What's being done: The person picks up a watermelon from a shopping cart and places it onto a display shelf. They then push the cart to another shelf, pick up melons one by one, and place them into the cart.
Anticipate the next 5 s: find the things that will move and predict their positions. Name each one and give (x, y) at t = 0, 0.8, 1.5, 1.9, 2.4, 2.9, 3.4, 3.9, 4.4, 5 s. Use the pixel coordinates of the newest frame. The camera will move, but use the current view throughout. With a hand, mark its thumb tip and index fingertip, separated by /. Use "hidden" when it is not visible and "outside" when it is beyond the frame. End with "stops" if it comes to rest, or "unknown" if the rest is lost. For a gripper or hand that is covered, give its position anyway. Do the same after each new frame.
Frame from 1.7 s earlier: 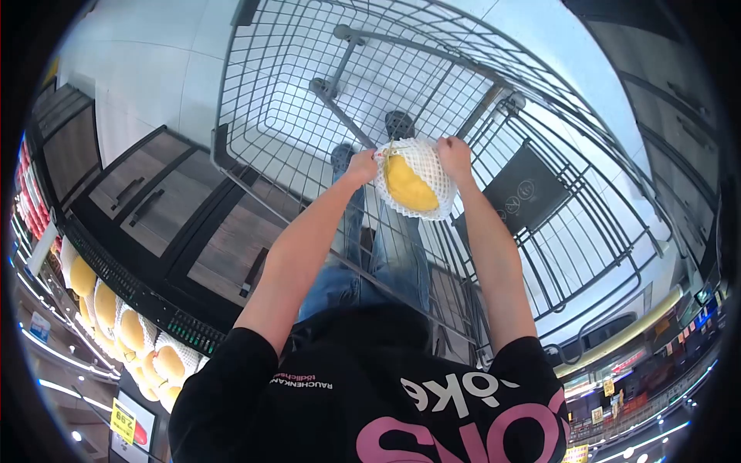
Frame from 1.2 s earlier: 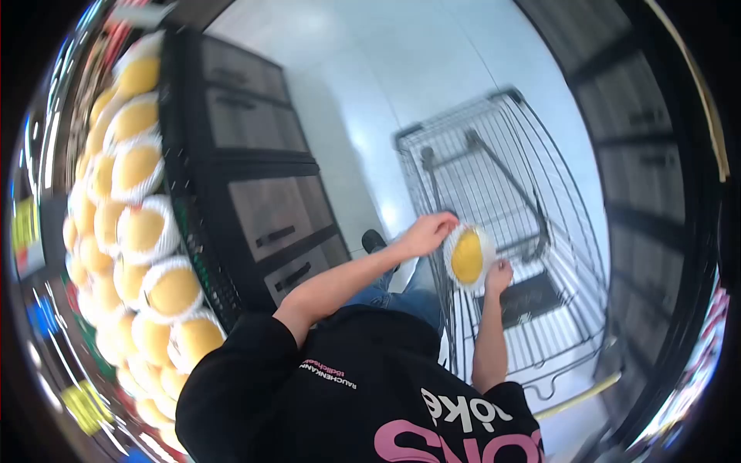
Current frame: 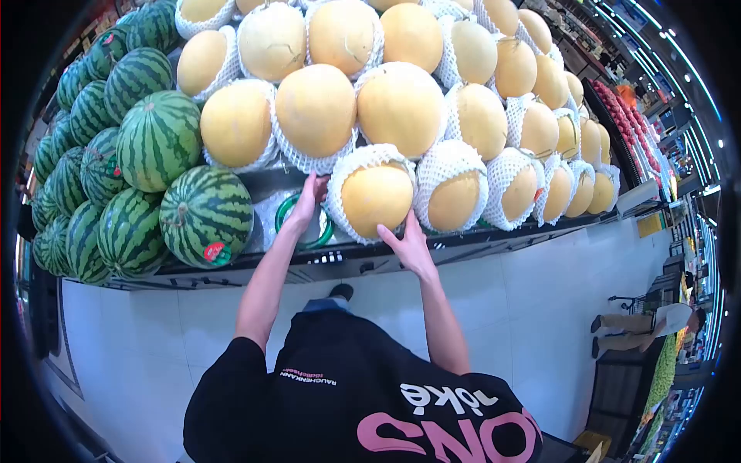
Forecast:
yellow melon in white foam net: (373, 194) (363, 192) (423, 332) (416, 440) outside outside outside (370, 456) stops
left hand: (312, 177)/(333, 181) (312, 171)/(344, 172) (407, 271)/(418, 288) (453, 410)/(443, 412) outside outside outside (390, 461)/(379, 457) (387, 443)/(391, 436) (409, 431)/(412, 429)
right hand: (379, 231)/(409, 202) (354, 225)/(406, 186) (469, 371)/(467, 345) outside/(424, 452) outside outside outside (349, 455)/(359, 454) (349, 446)/(348, 438) (360, 442)/(349, 450)

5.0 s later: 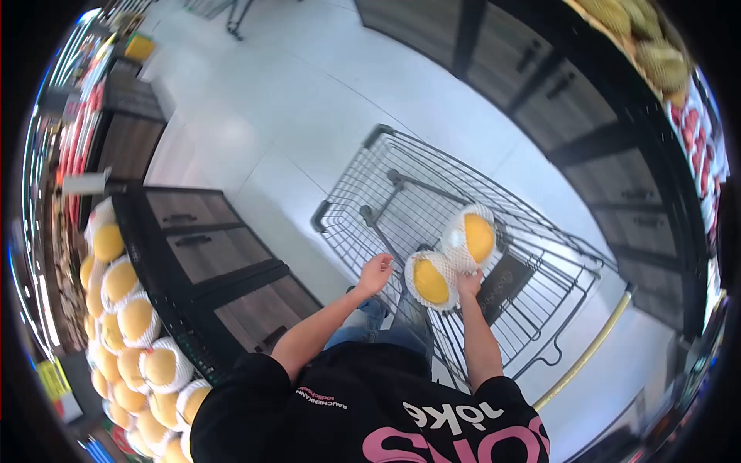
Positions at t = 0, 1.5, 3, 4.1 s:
left hand: (391, 267)/(391, 258) (213, 409)/(212, 417) (219, 432)/(215, 420) (225, 417)/(221, 401)
right hand: (457, 271)/(478, 268) (363, 299)/(369, 295) (216, 375)/(205, 362) (197, 432)/(168, 412)

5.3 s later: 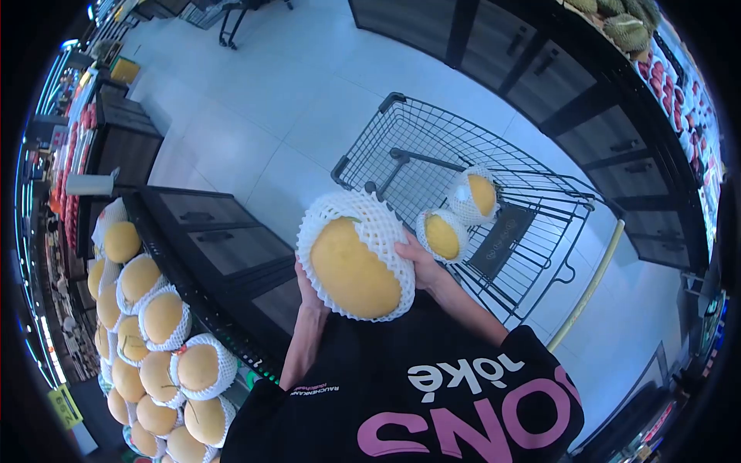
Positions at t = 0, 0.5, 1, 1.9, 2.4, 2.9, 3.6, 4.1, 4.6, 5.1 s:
oval yellow melon in white foam net: (354, 257) (383, 192) (411, 193) (398, 197) (400, 186) stops
left hand: (295, 252)/(323, 239) (346, 170)/(373, 174) (386, 170)/(401, 179) (376, 183)/(388, 185) (375, 177)/(373, 179) (346, 218)/(346, 210) (220, 397)/(219, 396) (221, 397)/(217, 379) (217, 392)/(212, 373) (223, 399)/(210, 376)
right hand: (394, 246)/(377, 222) (427, 177)/(405, 177) (433, 161)/(420, 169) (405, 174)/(404, 187) (418, 177)/(421, 176) (419, 193)/(425, 179) (248, 237)/(245, 230) (203, 365)/(183, 347) (197, 374)/(183, 360) (172, 353)/(182, 353)

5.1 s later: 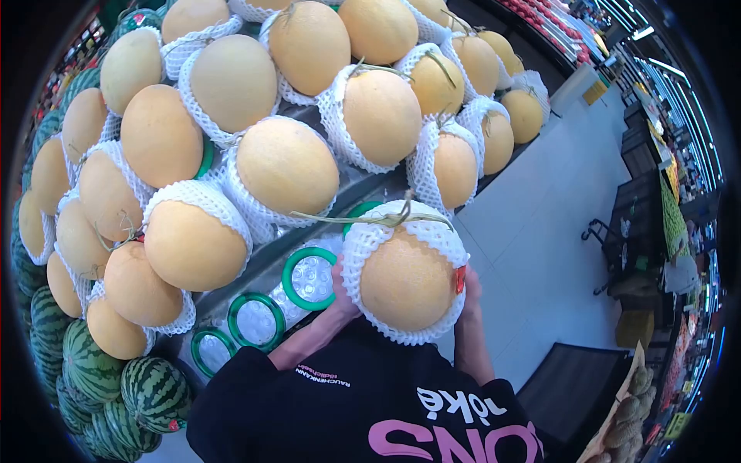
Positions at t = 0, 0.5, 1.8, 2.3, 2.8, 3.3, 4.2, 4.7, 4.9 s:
netted yellow melon with red sticker and stem: (404, 273) (430, 326) (461, 435) (458, 417) (463, 416) (458, 407) stops
wire shopping cart with yellow handle: (418, 434) (418, 434) (418, 434) (418, 434) (418, 434) (418, 434) (418, 434) (441, 438) (444, 434)
left hand: (338, 254)/(374, 240) (409, 282)/(427, 291) (488, 420)/(479, 428) (475, 402)/(466, 405) (488, 407)/(477, 408) (482, 396)/(470, 401) (461, 397)/(464, 395) (442, 399)/(446, 396) (439, 399)/(443, 396)
right hand: (466, 263)/(439, 242) (471, 350)/(460, 329) outside/(455, 451) (452, 446)/(457, 436) (453, 441)/(458, 431) (452, 432)/(456, 422) (427, 421)/(421, 417) (425, 411)/(418, 416) (422, 407)/(415, 416)

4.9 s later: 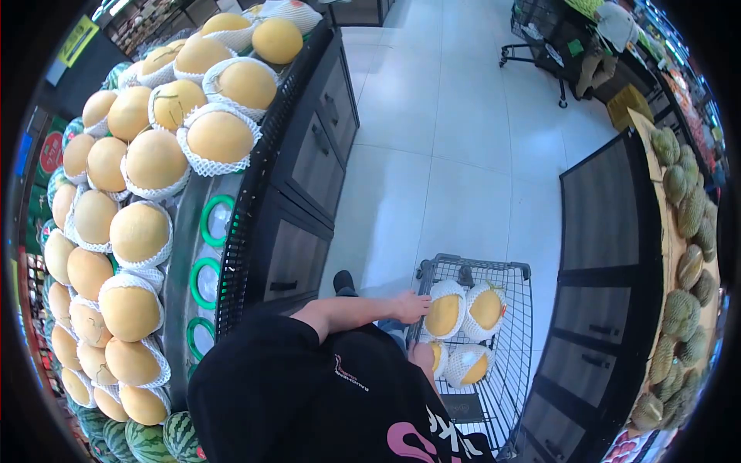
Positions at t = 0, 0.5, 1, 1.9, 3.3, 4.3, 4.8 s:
yellow melon in loose foam net: (219, 139) (219, 139) (219, 139) (219, 139) (215, 138) (207, 139) (238, 121)
wire shopping cart with yellow handle: (472, 353) (462, 347) (452, 317) (474, 244) (472, 271) stops
left hand: (417, 321)/(422, 315) (401, 305)/(407, 297) (359, 255)/(367, 245) (194, 186)/(208, 183) (206, 171)/(216, 160) (208, 172)/(219, 158) (236, 152)/(255, 145)
right hand: (411, 340)/(414, 352) (396, 324)/(400, 338) (394, 284)/(399, 302) (417, 220)/(424, 235) (227, 147)/(229, 106) (208, 162)/(202, 121) (248, 108)/(262, 92)

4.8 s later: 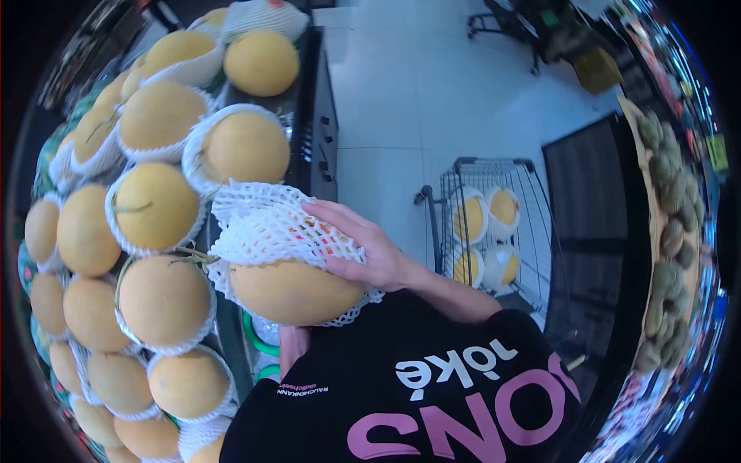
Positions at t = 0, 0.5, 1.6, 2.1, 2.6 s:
yellow melon in loose foam net: (292, 260) (457, 242) (504, 247) stops
left hand: (265, 255)/(282, 233) (403, 199)/(421, 198) (505, 225)/(500, 232) (499, 214)/(493, 217) (467, 236)/(472, 227)
right hand: (330, 267)/(313, 206) (499, 255)/(484, 230) (501, 271)/(499, 260) (500, 270)/(494, 265) (471, 249)/(470, 244)

